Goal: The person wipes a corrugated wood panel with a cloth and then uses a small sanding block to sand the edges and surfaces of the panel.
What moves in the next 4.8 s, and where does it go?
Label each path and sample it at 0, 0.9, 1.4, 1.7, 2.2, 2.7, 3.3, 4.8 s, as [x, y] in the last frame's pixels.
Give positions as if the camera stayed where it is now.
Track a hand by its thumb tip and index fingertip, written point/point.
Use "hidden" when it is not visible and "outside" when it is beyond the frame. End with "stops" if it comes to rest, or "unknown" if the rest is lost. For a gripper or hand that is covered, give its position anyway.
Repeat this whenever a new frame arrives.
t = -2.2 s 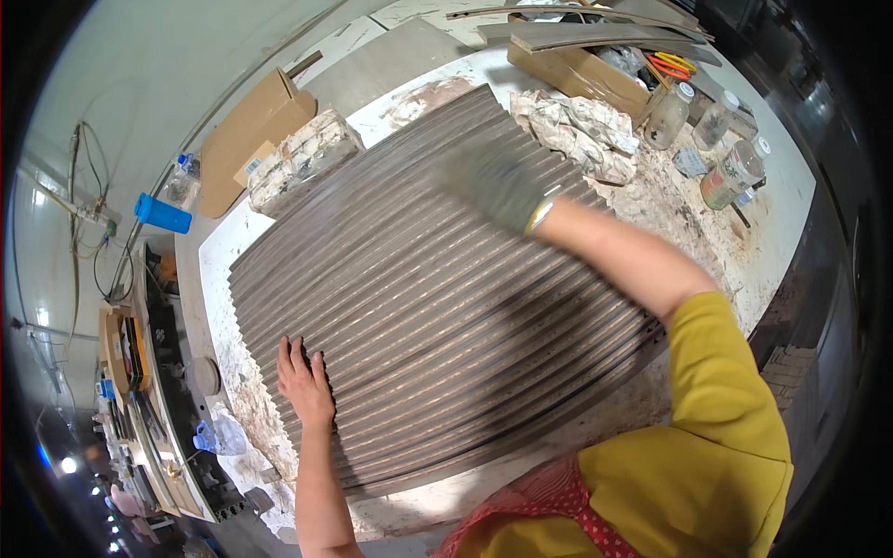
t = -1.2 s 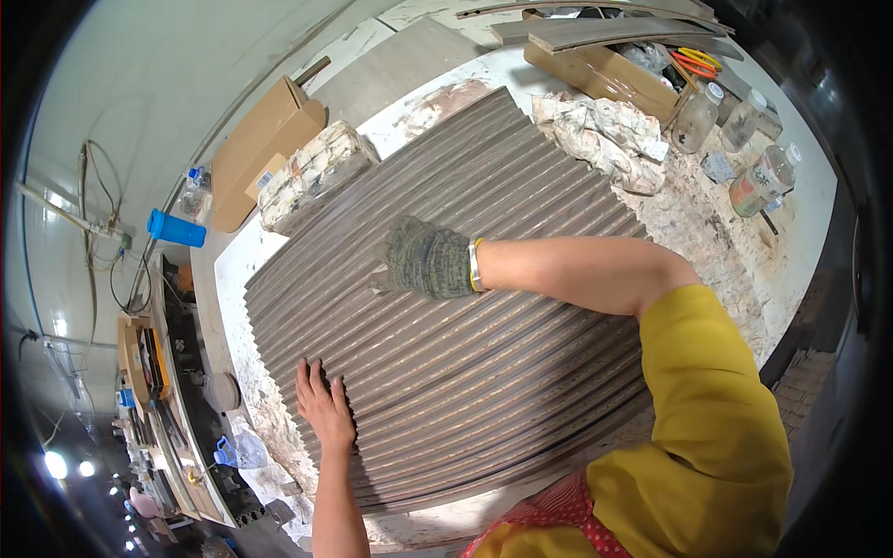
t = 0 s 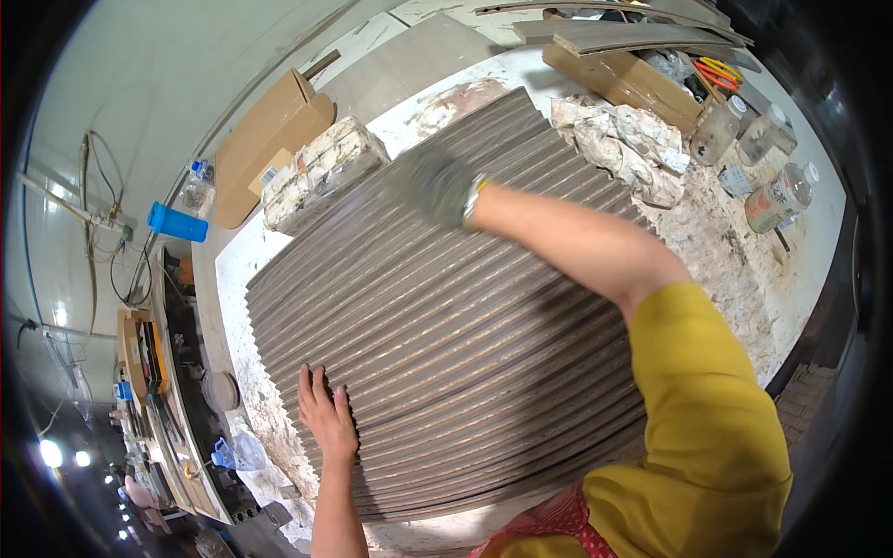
small sanding block: [384, 187] [321, 240] [338, 249] [496, 96] [338, 203] [308, 238] [426, 157] [253, 340]
left hand: [340, 388]/[318, 369] [344, 386]/[321, 368] [344, 386]/[323, 367] [349, 383]/[324, 365] [359, 380]/[329, 362] [338, 399]/[301, 372] [324, 403]/[299, 378] [329, 400]/[306, 376]
right hand: [412, 179]/[406, 176] [338, 247]/[334, 243] [355, 236]/[351, 236] [486, 98]/[481, 89] [336, 207]/[343, 199] [312, 239]/[316, 233] [411, 161]/[414, 153] [263, 331]/[254, 331]

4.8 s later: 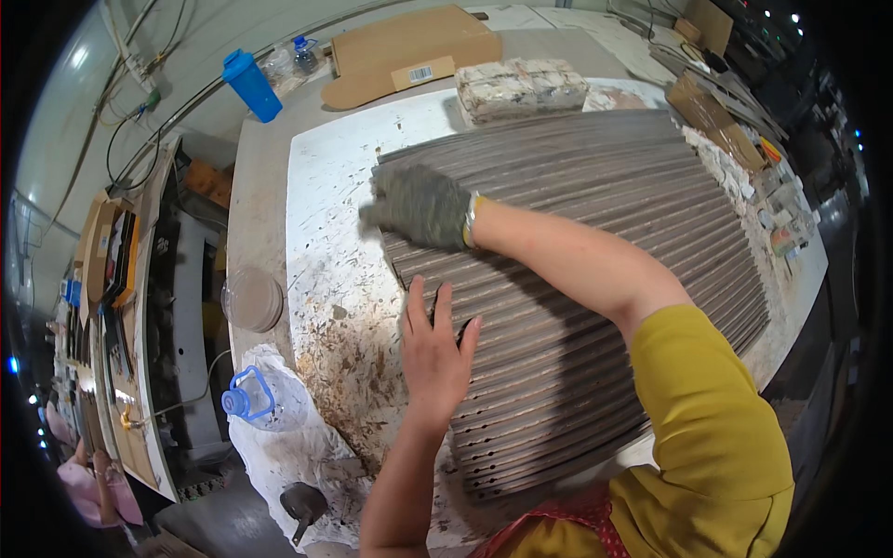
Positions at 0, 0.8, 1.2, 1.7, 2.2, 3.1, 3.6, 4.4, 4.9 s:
small sanding block: [370, 223] [471, 132] [493, 125] [492, 129] [472, 100] [396, 143] [385, 155] [444, 133] [570, 117]
left hand: [476, 320]/[445, 285] [465, 321]/[440, 285] [467, 321]/[440, 287] [470, 321]/[439, 285] [355, 149]/[360, 159] [378, 164]/[388, 153] [375, 168]/[391, 155] [364, 170]/[377, 159] [360, 172]/[370, 161]
right hand: [398, 214]/[377, 211] [480, 133]/[475, 128] [490, 125]/[490, 118] [496, 141]/[490, 126] [475, 102]/[480, 89] [418, 142]/[404, 135] [406, 148]/[394, 140] [453, 126]/[453, 124] [591, 123]/[574, 111]

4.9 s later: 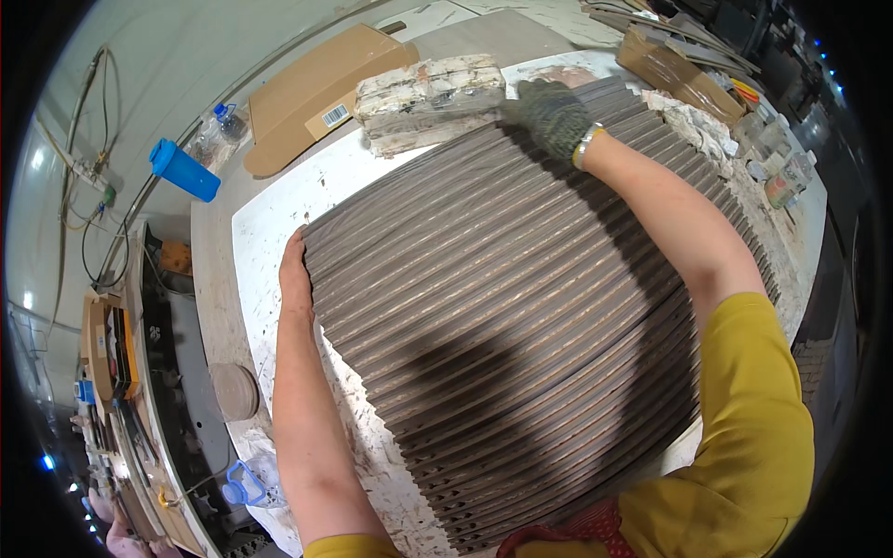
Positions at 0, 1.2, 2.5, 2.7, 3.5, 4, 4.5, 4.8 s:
small sanding block: [505, 119] [522, 253] [324, 229] [365, 312] [600, 188] [485, 525] [407, 551] [355, 536]
thin metal spatula: outside outside outside outside outside outside [322, 552] [302, 552]
left hand: [297, 243]/[306, 224] [414, 513]/[400, 499] [498, 534]/[448, 523] [494, 535]/[447, 521] [476, 522]/[425, 514] outside [321, 548]/[321, 547] [288, 544]/[289, 539]
right hand: [530, 118]/[508, 110] [526, 294]/[498, 279] [338, 237]/[333, 229] [396, 303]/[396, 300] [615, 196]/[590, 173] [497, 521]/[474, 522] [415, 552]/[404, 543] [354, 541]/[345, 512]

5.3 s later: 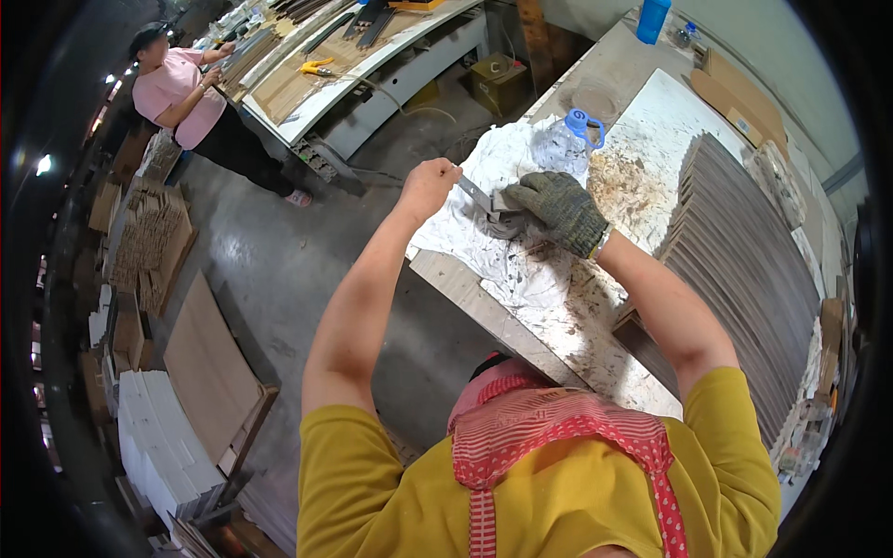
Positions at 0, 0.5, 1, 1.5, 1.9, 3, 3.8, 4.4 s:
small sanding block: [507, 204] [525, 227] [529, 227] [530, 227] [525, 223] [554, 235] hidden hidden
thin metal spatula: [474, 193] [477, 195] [490, 209] [496, 221] [492, 226] hidden hidden hidden
left hand: [458, 172]/[450, 182] [446, 182]/[444, 195] [466, 215]/[467, 225] [470, 223]/[470, 234] [473, 230]/[472, 241] [497, 193]/[493, 201] [514, 190]/[509, 192] [508, 207]/[506, 209]
right hand: [530, 223]/[509, 193] [541, 221]/[528, 224] [545, 222]/[522, 224] [549, 219]/[523, 221] [547, 220]/[522, 219] [570, 241]/[555, 238] [506, 240]/[498, 241] [567, 242]/[560, 240]

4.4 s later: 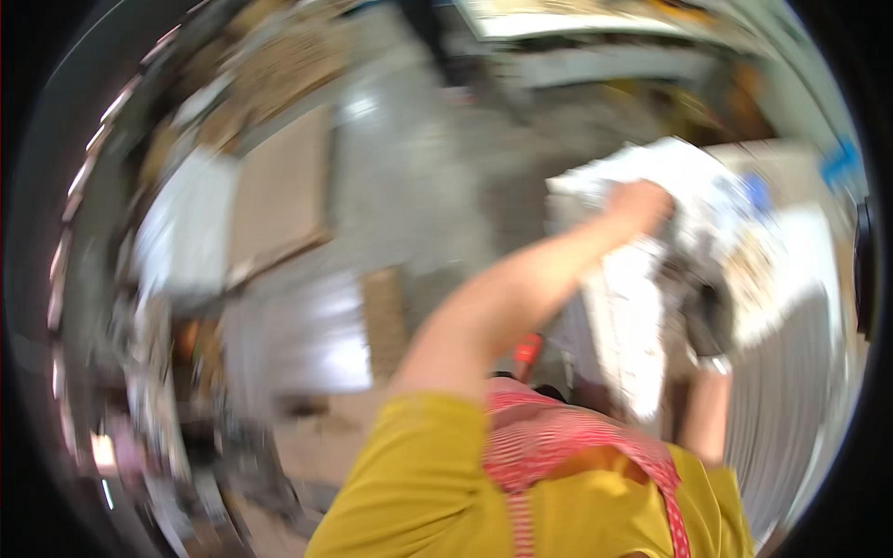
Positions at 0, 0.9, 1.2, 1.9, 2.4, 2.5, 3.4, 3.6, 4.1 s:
small sanding block: hidden [683, 280] [766, 449] [718, 392] [699, 389] [709, 422] [761, 438] [733, 362] [741, 346]
thin metal spatula: hidden [644, 197] [661, 221] stops
left hand: [658, 215]/[654, 214] [644, 189]/[643, 179] [653, 347]/[667, 327] [658, 385]/[675, 357] [656, 375]/[671, 354] [655, 373]/[670, 352] [652, 378]/[669, 354] [652, 382]/[669, 357] [649, 386]/[668, 360]
right hand: [693, 275]/[689, 269] [696, 303]/[682, 284] [766, 459]/[761, 440] [698, 411]/[716, 396] [676, 428]/[703, 409] [680, 453]/[707, 436] [738, 433]/[749, 422] [731, 395]/[738, 386] [741, 378]/[750, 364]

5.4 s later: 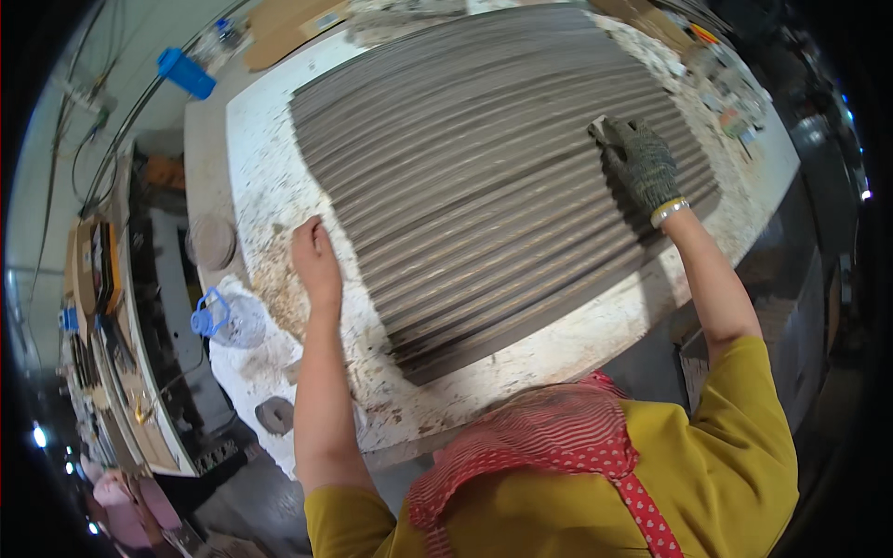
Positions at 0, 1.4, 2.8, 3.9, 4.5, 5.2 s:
small sanding block: [600, 128] [551, 129] [336, 194] [565, 53] [349, 131] [305, 147]
left hand: [319, 228]/[317, 219] [314, 234]/[314, 226] [309, 207]/[310, 195] [308, 213]/[299, 203] [312, 212]/[304, 201] [314, 210]/[307, 200]
right hand: [586, 153]/[581, 132] [568, 149]/[562, 136] [368, 187]/[355, 180] [548, 74]/[544, 65] [369, 157]/[360, 153] [329, 150]/[311, 146]

